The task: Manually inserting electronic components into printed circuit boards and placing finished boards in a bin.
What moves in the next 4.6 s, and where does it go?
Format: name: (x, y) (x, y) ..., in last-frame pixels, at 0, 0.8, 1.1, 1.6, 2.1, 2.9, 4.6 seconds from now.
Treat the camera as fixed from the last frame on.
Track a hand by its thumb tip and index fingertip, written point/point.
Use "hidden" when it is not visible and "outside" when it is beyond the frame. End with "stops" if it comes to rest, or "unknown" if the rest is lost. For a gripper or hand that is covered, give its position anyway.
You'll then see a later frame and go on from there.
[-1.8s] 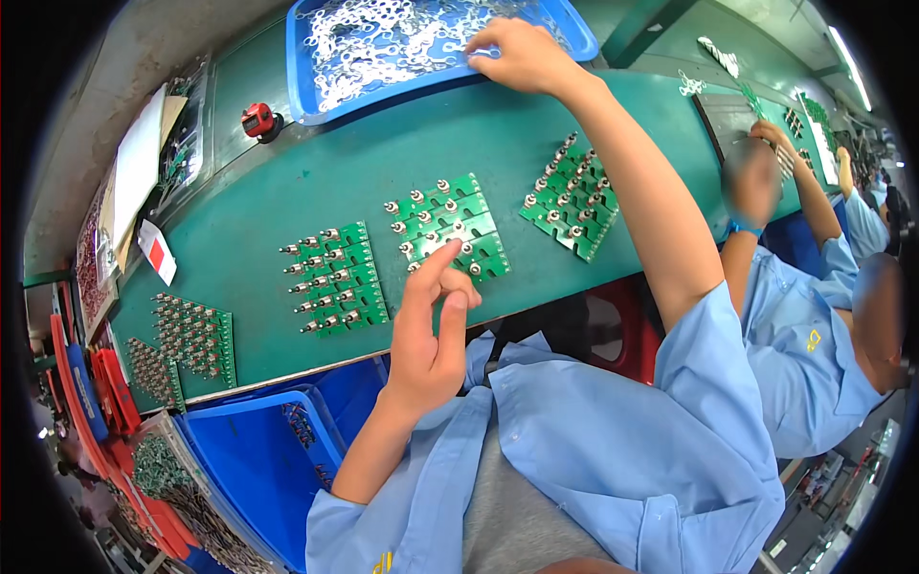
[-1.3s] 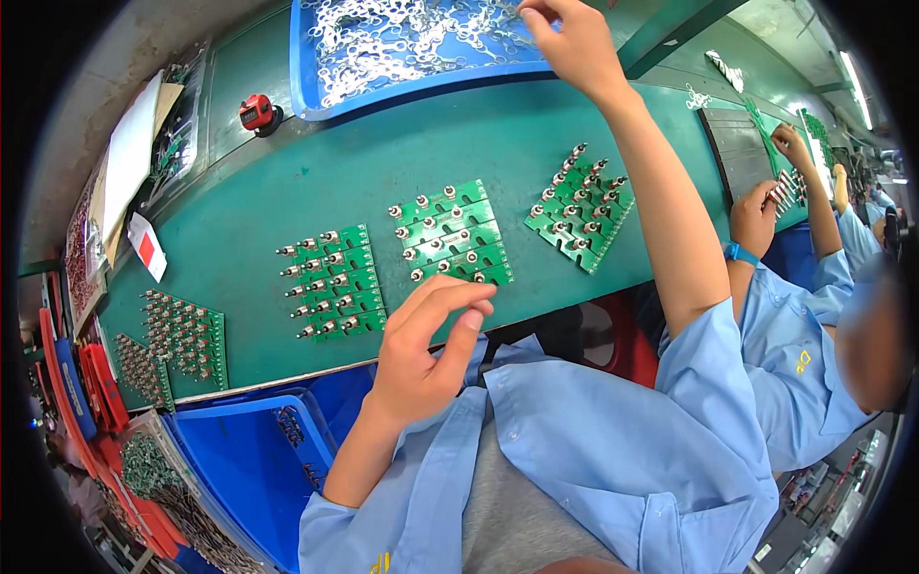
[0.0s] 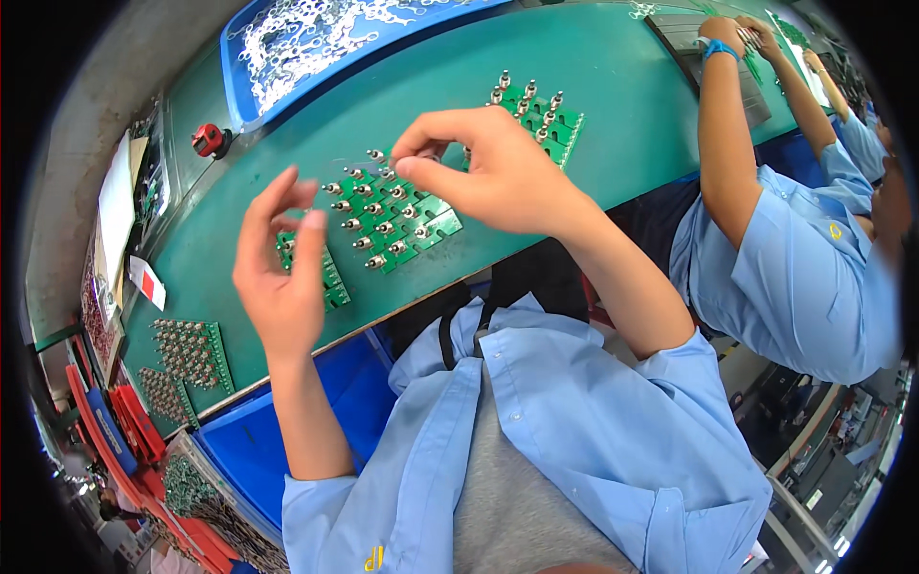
silver three-hole metal strip: (379, 164) (340, 166) (351, 166) (357, 165) (360, 165) (373, 158) (368, 161)
left hand: (321, 206)/(310, 169) (319, 198)/(319, 178) (328, 192)/(329, 180) (329, 186)/(330, 175) (335, 187)/(337, 176) (322, 200)/(343, 181) (322, 109)/(342, 90)
right hand: (414, 169)/(404, 165) (359, 156)/(358, 152) (367, 153)/(367, 151) (374, 152)/(374, 150) (370, 160)/(366, 160) (395, 142)/(387, 135) outside

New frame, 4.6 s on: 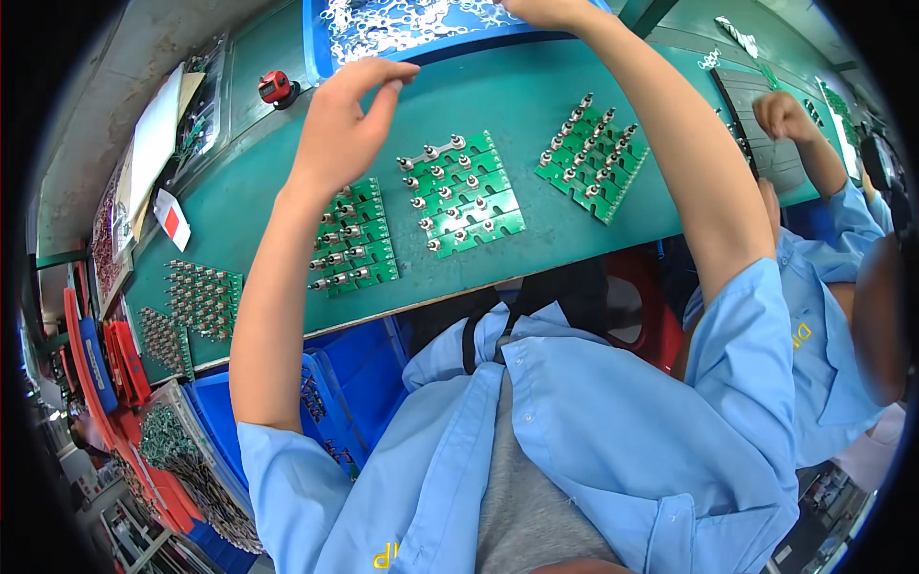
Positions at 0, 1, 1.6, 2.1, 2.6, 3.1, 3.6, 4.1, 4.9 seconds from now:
silver three-hole metal strip: hidden (390, 105) (408, 143) (388, 128) (408, 170) (423, 172) (418, 176) (416, 173) (416, 182)
left hand: (395, 98)/(417, 84) (351, 118)/(348, 96) (390, 163)/(399, 139) (392, 152)/(394, 143) (398, 187)/(407, 173) (396, 189)/(394, 182) (389, 190)/(381, 187) (395, 194)/(393, 193) (409, 225)/(409, 196)
right hand: outside (441, 101)/(429, 94) (469, 151)/(459, 147) (453, 153)/(446, 148) (426, 170)/(422, 168) (446, 170)/(445, 169) (442, 169)/(444, 168) (434, 152)/(435, 149) (446, 194)/(446, 190)

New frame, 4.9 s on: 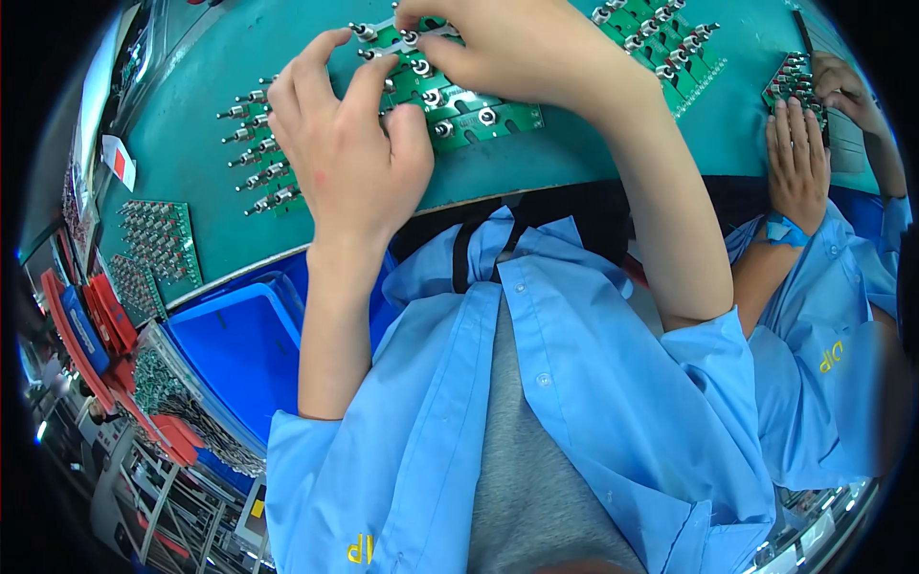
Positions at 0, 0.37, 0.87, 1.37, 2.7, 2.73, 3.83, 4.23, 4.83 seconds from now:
silver three-hole metal strip: (408, 43) (403, 46) (399, 36) (419, 56) (420, 46) (429, 41) (408, 46) stops
left hand: (392, 99)/(394, 60) (399, 121)/(404, 75) (395, 127)/(416, 68) (370, 129)/(400, 70) (390, 122)/(411, 70) (391, 121)/(413, 67) (407, 124)/(407, 70) (396, 120)/(408, 67) (403, 61)/(403, 7)
right hand: (450, 60)/(450, 55) (466, 86)/(454, 76) (451, 119)/(412, 109) (729, 84)/(697, 64) (777, 132)/(774, 103) (744, 109)/(739, 81) outside outside outside

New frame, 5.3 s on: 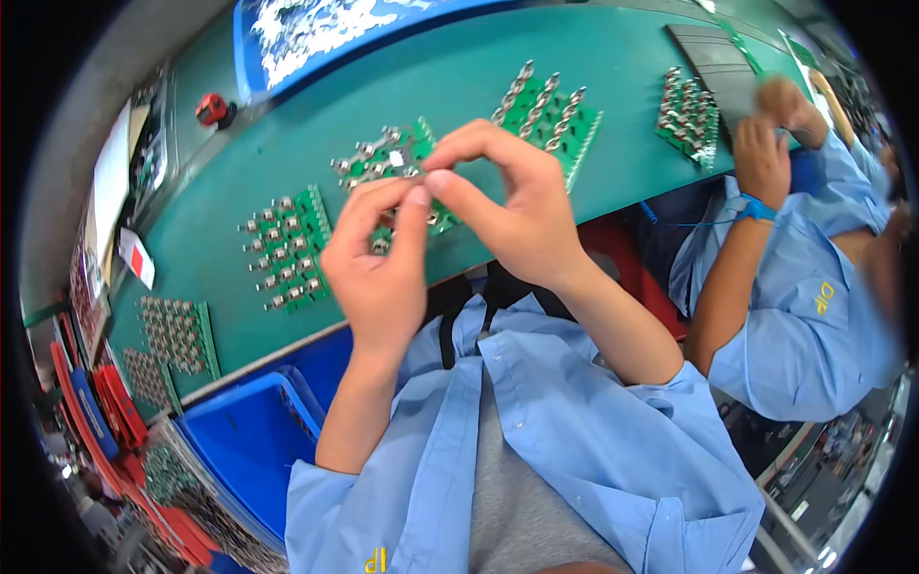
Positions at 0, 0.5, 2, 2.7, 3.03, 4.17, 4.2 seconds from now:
silver three-hole metal strip: (416, 175) (428, 226) (377, 192) (374, 198) (374, 196) (373, 203) (374, 205)
left hand: (421, 204)/(419, 188) (406, 255)/(406, 226) (352, 210)/(347, 202) (354, 212)/(350, 200) (353, 214)/(347, 207) (388, 253)/(378, 209) (388, 253)/(379, 209)
right hand: (436, 188)/(428, 175) (457, 229)/(450, 228) (409, 179)/(408, 169) (406, 177)/(390, 178) (403, 184)/(392, 179) (386, 193)/(382, 180) (389, 193)/(384, 180)

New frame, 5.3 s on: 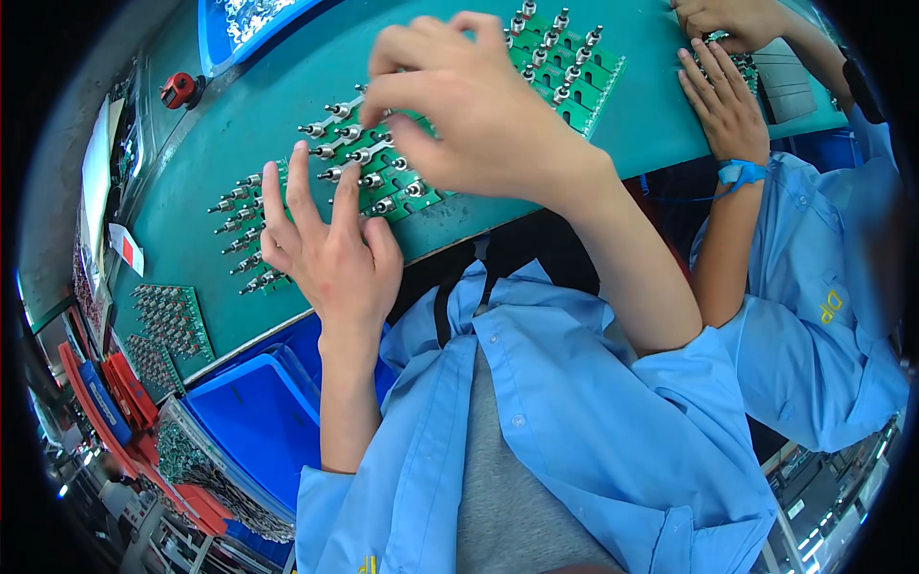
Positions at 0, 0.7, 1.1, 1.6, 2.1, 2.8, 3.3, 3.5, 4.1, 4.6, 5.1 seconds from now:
silver three-hole metal strip: hidden hidden hidden hidden hidden outside (333, 192) (385, 271) (351, 246) (354, 192) (360, 188)
left hand: (358, 224)/(357, 166) (346, 209)/(356, 168) (342, 200)/(356, 166) (342, 213)/(353, 178) (321, 233)/(338, 192) (303, 148)/(299, 101) (370, 215)/(352, 189) (392, 268)/(386, 260) (365, 255)/(383, 223) (329, 233)/(326, 204) (334, 223)/(338, 192)
right hand: (400, 132)/(387, 132) (417, 126)/(410, 124) (403, 127)/(407, 126) (392, 34)/(385, 40) outside outside (394, 173)/(371, 158) (417, 266)/(395, 256) (398, 226)/(385, 224) (396, 175)/(397, 163) (393, 174)/(401, 165)

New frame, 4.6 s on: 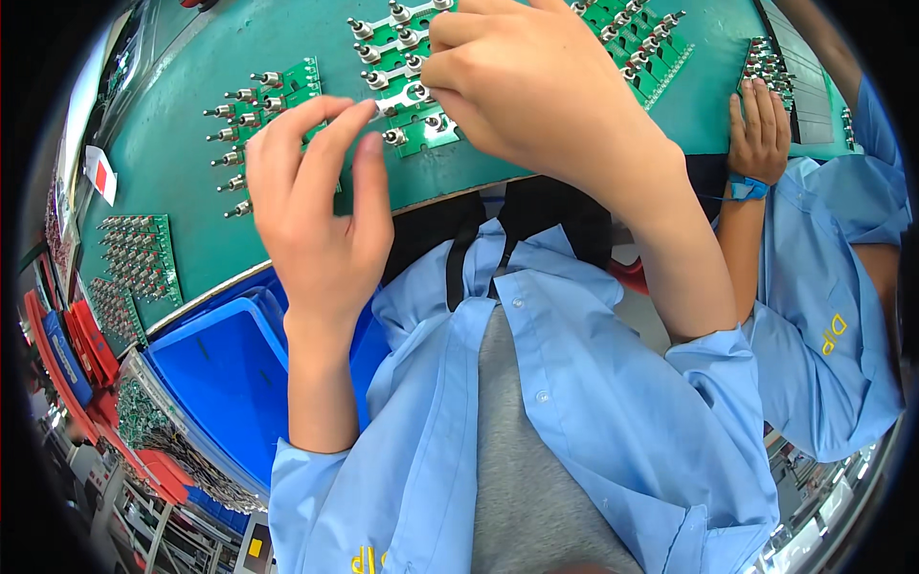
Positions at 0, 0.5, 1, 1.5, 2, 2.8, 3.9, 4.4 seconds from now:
left hand: (362, 145)/(371, 106) (364, 138)/(380, 102) (363, 134)/(383, 98) (399, 175)/(409, 120) (419, 176)/(420, 118) (402, 164)/(411, 111) (411, 167)/(414, 111) (410, 175)/(405, 125)
right hand: (458, 93)/(463, 80) (455, 90)/(467, 83) (444, 86)/(460, 84) (451, 88)/(460, 87) (451, 92)/(453, 88) (469, 87)/(460, 80) outside unknown

